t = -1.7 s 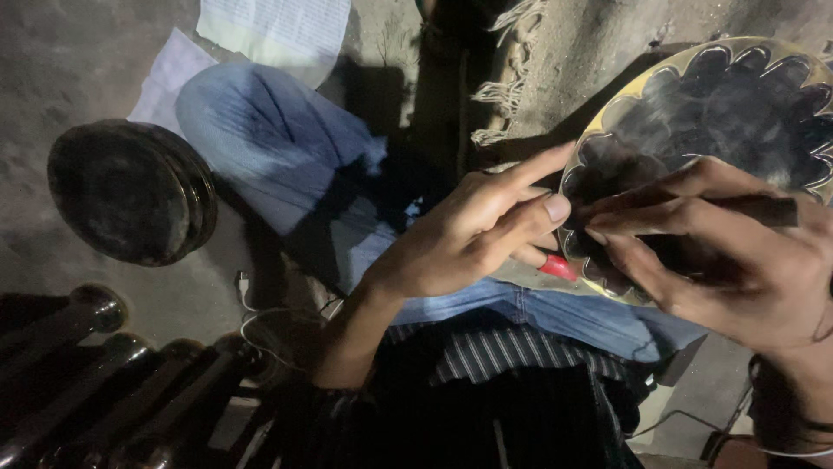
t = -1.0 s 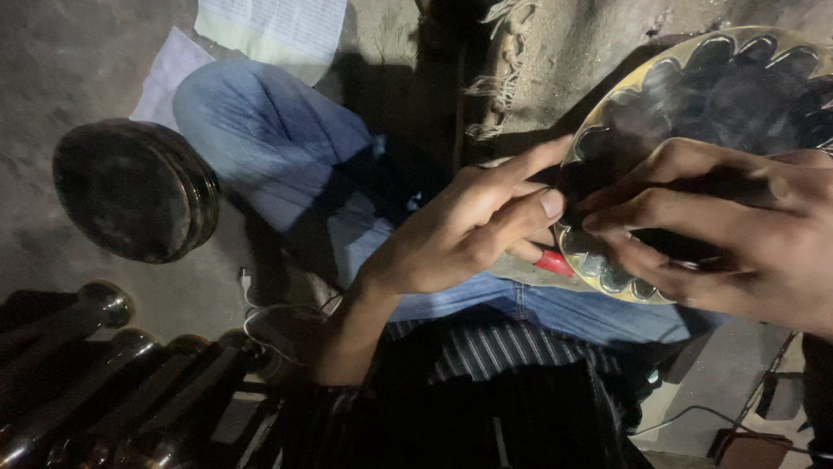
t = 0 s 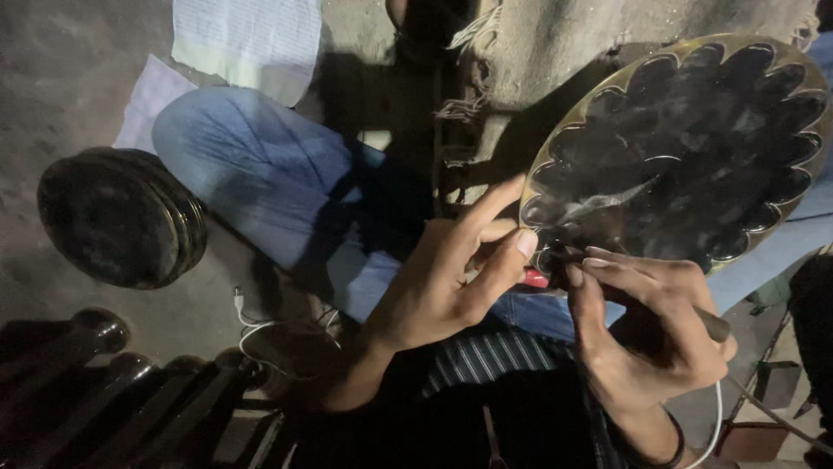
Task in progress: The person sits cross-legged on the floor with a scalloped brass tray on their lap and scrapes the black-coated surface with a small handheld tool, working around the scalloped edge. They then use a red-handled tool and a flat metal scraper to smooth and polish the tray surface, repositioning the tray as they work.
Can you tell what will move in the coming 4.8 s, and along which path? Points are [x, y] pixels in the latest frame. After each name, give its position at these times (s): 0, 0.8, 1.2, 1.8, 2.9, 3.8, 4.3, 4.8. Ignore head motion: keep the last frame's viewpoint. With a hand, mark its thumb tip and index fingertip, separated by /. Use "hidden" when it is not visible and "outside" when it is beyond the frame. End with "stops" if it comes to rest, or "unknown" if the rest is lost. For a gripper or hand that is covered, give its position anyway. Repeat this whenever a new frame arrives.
black brass plate with deep scalloped border: [674, 159] [665, 190] [658, 217] [680, 256] [648, 248] [638, 247] [656, 259] [657, 255]
small metal engraving chisel: [638, 287] [645, 300] outside outside hidden [761, 371] stops
left hand: [528, 248]/[524, 169] [524, 264]/[523, 184] [550, 305]/[538, 235] [597, 363]/[582, 291] [585, 367]/[548, 265] [560, 362]/[527, 261] [567, 356]/[560, 273] [569, 351]/[555, 267]
right hand: [578, 263]/[599, 266] [648, 299]/[663, 294] outside outside [801, 372]/[813, 355] [735, 417]/[755, 416] [767, 410]/[784, 406] [785, 423]/[802, 421]

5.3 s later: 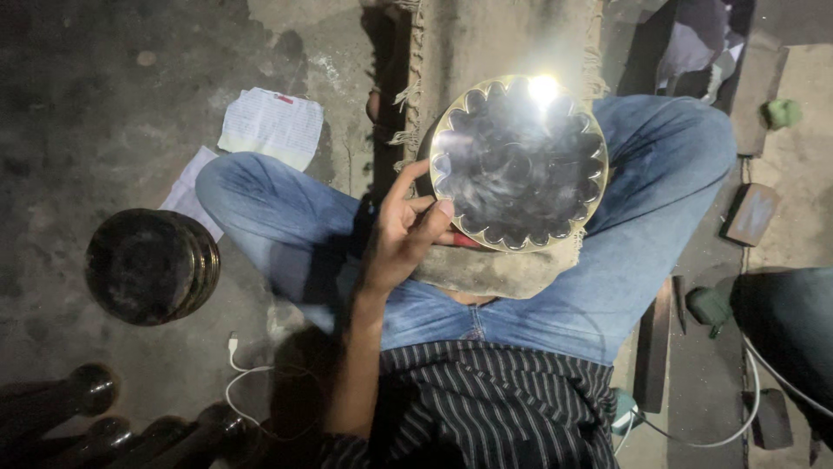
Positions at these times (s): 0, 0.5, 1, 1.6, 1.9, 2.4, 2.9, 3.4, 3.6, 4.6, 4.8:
black brass plate with deep scalloped border: [518, 163] [516, 159] [509, 146] stops
dark metal divider compass: hidden hidden [575, 197] [554, 275] [573, 291] [566, 304] [561, 308] [567, 310] [566, 309] [579, 267] [594, 271]
left hand: [446, 203]/[438, 162] [446, 197]/[439, 157] [428, 164]/[400, 122] [534, 269]/[547, 251] [541, 282]/[558, 258] [527, 303]/[530, 244] [517, 301]/[498, 240] [517, 308]/[499, 251] [516, 306]/[487, 248] [533, 254]/[526, 191] [545, 265]/[532, 203]
right hand: [725, 349]/[737, 350] [743, 297]/[744, 294] [609, 225]/[609, 208] [555, 275]/[570, 276] [581, 288]/[598, 292] [577, 305]/[593, 311] [569, 304]/[589, 308] [573, 296]/[594, 312] [575, 300]/[610, 316] [571, 254]/[593, 259] [589, 255]/[614, 263]

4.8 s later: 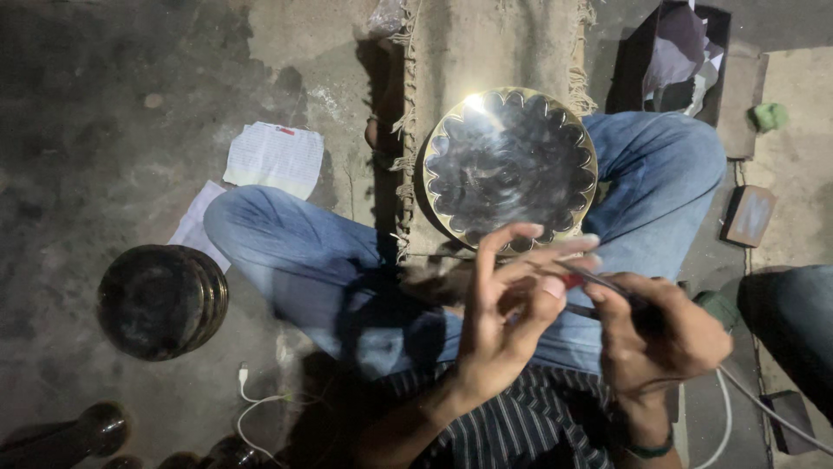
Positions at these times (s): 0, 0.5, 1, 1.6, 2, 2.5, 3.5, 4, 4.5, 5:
black brass plate with deep scalloped border: [510, 169] [497, 147] [476, 94] [484, 97] [484, 97] [484, 97] [484, 97] [484, 97] [478, 111] [456, 91]
dark metal divider compass: [601, 288] [565, 183] [543, 84] [519, 78] [510, 76] [518, 93] hidden hidden [495, 113] [474, 102]
left hand: [554, 285]/[537, 226] [436, 133]/[404, 94] [442, 69]/[397, 2] [496, 105]/outside [494, 110]/outside [486, 96]/[472, 12] [471, 44]/outside [477, 72]/[491, 14] [414, 65]/[375, 13] [399, 40]/[383, 13]
right hand: [595, 272]/[620, 279] [574, 189]/[603, 144] [543, 107]/[558, 51] [521, 105]/[518, 69] [515, 104]/[508, 62] [518, 118]/[515, 77] [533, 123]/[513, 79] [550, 122]/[514, 72] [580, 121]/[545, 104] [527, 77]/[505, 87]

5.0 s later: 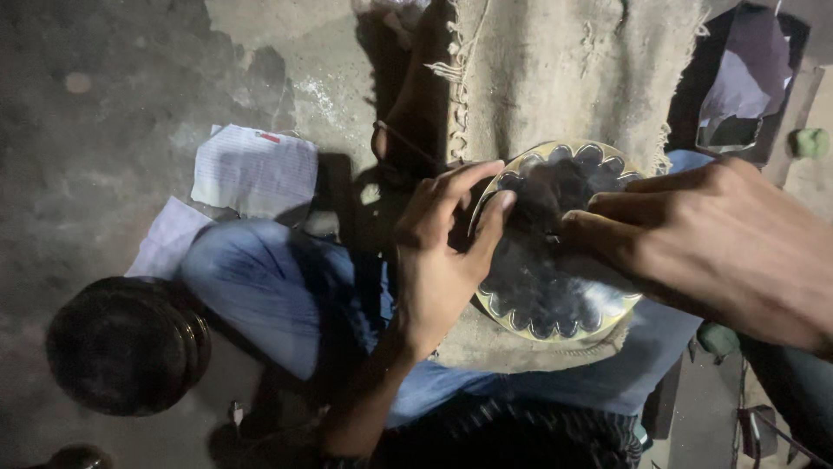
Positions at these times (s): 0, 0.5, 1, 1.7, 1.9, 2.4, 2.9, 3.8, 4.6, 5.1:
black brass plate with deep scalloped border: [560, 240] [563, 232] [553, 232] [543, 258] [547, 259] [556, 259] [556, 247] [584, 248] [606, 242] [606, 242]
dark metal divider compass: [566, 231] [560, 227] [574, 230] [536, 267] [524, 278] [554, 287] [569, 226] [696, 249] [744, 185] [750, 196]
left hand: [507, 199]/[491, 164] [495, 186]/[486, 171] [483, 189]/[477, 173] [457, 222]/[455, 208] [463, 223]/[457, 211] [476, 223]/[470, 211] [482, 207]/[472, 195] [509, 215]/[500, 202] [638, 309]/[670, 199] [636, 233]/[665, 176]
right hand: [655, 234]/[607, 215] [655, 222]/[609, 196] [619, 243]/[647, 210] [554, 294]/[544, 270] [575, 323]/[543, 300] [577, 321]/[578, 275] [641, 229]/[623, 214] [710, 279]/[730, 231] [778, 173]/[739, 169] [775, 187]/[746, 185]

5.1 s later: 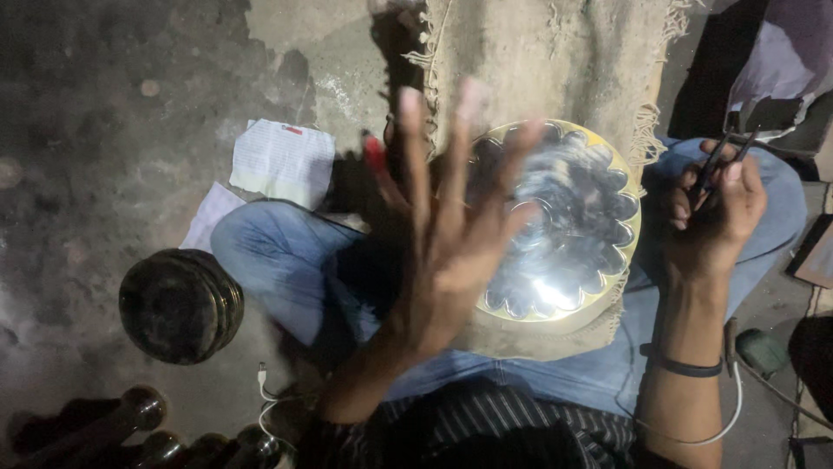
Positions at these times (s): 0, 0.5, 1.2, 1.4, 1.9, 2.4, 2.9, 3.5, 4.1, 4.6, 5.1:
black brass plate with deep scalloped border: [536, 219] [538, 222] [249, 120] [216, 129] [232, 157] stops
black brass plate with narrow scalloped border: [171, 307] [171, 307] [171, 307] [171, 307] [171, 307] [139, 309] [272, 195] [540, 230] [551, 240] [554, 240] [560, 245]
dark metal divider compass: [713, 171] [711, 167] [717, 170] [704, 179] [721, 170] [721, 185] [763, 259] [617, 294] [546, 269] [538, 263] [528, 257]
left hand: [526, 197]/[515, 131] [483, 196]/[449, 160] [120, 100]/[118, 91] [111, 108]/[106, 111] [155, 225]/[129, 231] [14, 322]/[26, 325] [119, 248]/[125, 236] [515, 285]/[480, 173] [514, 271]/[443, 146] [519, 263]/[433, 151] [505, 259]/[428, 139]
right hand: [737, 160]/[710, 159] [717, 163]/[699, 155] [701, 158]/[696, 147] [681, 156]/[688, 138] [690, 157]/[700, 137] [692, 168]/[706, 156] [727, 279]/[785, 260] [619, 305]/[639, 276] [543, 283]/[557, 247] [539, 282]/[555, 247] [526, 286]/[532, 240]

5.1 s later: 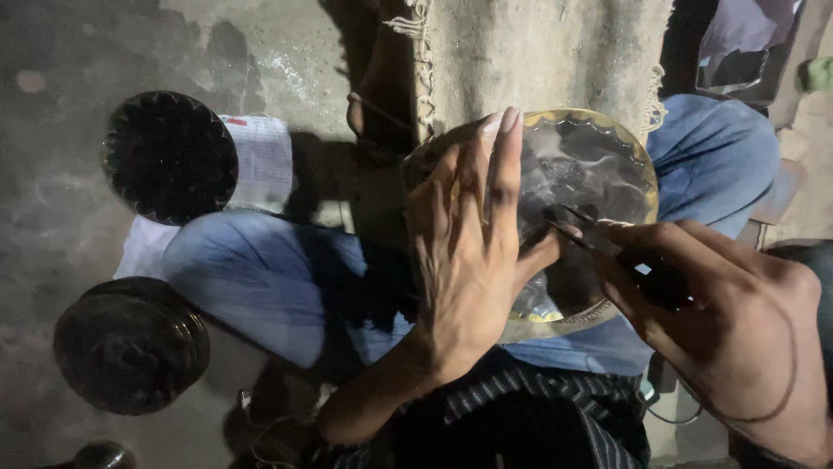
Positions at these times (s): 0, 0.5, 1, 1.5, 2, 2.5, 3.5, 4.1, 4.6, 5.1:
black brass plate with narrow scalloped border: [556, 215] [531, 210] [518, 215] [492, 245] [496, 242] [510, 260] [585, 274] [722, 244] [283, 119] [190, 175]
dark metal divider compass: [612, 248] [549, 212] [581, 212] [530, 224] [529, 243] [535, 251] [557, 239] [740, 70] hidden hidden
left hand: [572, 250]/[508, 123] [567, 228]/[492, 111] [542, 248]/[469, 134] [440, 201]/[375, 134] [437, 201]/[426, 164] [445, 211]/[440, 174] [501, 211]/[489, 176] [546, 186]/[537, 157] [131, 81]/[102, 68] [43, 136]/[50, 144]
right hand: [612, 280]/[616, 228] [614, 218]/[568, 200] [583, 243]/[590, 190] [551, 248]/[609, 239] [594, 315]/[523, 271] [591, 309]/[609, 292] [641, 228]/[549, 251] [728, 58]/[738, 61] [688, 47]/[701, 41] [684, 45]/[699, 37]

